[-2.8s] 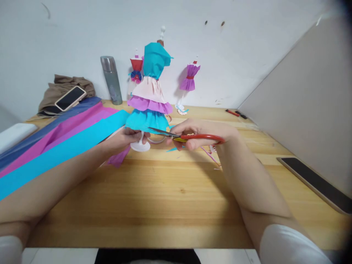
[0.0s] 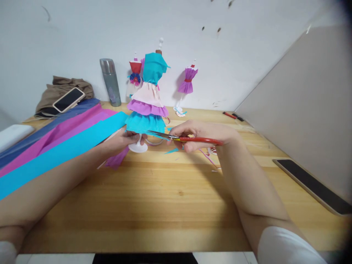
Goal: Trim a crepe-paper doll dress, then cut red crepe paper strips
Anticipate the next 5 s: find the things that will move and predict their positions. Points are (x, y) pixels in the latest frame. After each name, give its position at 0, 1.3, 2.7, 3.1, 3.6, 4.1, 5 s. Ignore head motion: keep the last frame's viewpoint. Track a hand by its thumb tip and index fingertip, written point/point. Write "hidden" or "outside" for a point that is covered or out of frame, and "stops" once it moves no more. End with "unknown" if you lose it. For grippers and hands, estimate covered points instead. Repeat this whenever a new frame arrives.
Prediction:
right hand: (184, 153)/(171, 149) (183, 157)/(170, 151) (182, 157)/(170, 150) (182, 156)/(172, 151) (182, 155)/(168, 150) (177, 156)/(169, 150) (180, 156)/(176, 153)

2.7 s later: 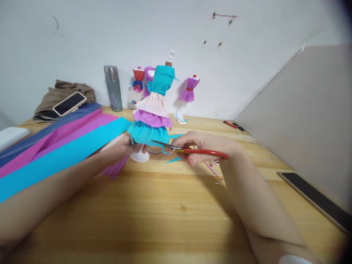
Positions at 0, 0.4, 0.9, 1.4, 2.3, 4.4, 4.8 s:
right hand: (189, 171)/(174, 161) (188, 170)/(176, 161) (189, 169)/(171, 161) (183, 170)/(173, 161) (188, 171)/(180, 165) (188, 170)/(177, 164) (187, 170)/(184, 164)

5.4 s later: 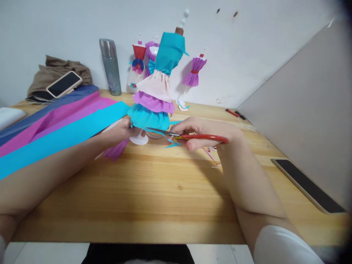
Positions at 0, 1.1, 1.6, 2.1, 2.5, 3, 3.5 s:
right hand: (186, 153)/(176, 148) (189, 155)/(187, 146) (189, 151)/(183, 147) (190, 153)/(183, 146) (189, 150)/(186, 145) stops

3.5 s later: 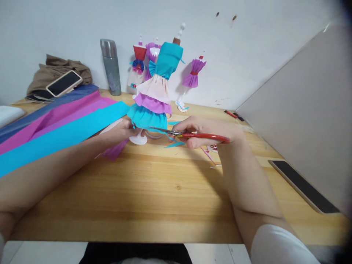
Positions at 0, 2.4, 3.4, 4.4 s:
right hand: (189, 150)/(187, 144) (190, 150)/(172, 147) (187, 149)/(174, 146) (185, 151)/(183, 147)

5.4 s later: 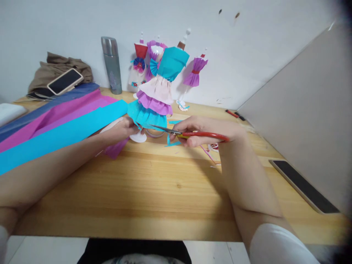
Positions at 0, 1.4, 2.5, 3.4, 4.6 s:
right hand: (185, 149)/(174, 145) (184, 151)/(182, 146) (181, 153)/(180, 146) (179, 151)/(187, 145) (178, 147)/(189, 142)

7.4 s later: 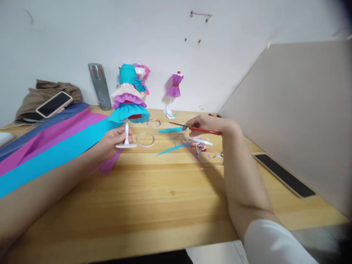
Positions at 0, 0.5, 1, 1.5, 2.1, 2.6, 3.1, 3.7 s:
mini mannequin in teal, pink and purple tiered paper dress: (128, 98) (137, 100) (143, 105) (146, 107) (148, 108) stops
red-handled scissors: (194, 128) (182, 138) (174, 142) (171, 143) stops
left hand: (130, 133)/(131, 134) (137, 137)/(135, 141) (142, 144)/(137, 149) (144, 145)/(140, 149) (144, 146)/(140, 151) stops
right hand: (187, 135)/(186, 133) (175, 151)/(170, 147) (164, 155)/(170, 150) (163, 157)/(175, 150) (164, 159)/(175, 152) (164, 160)/(177, 152) stops

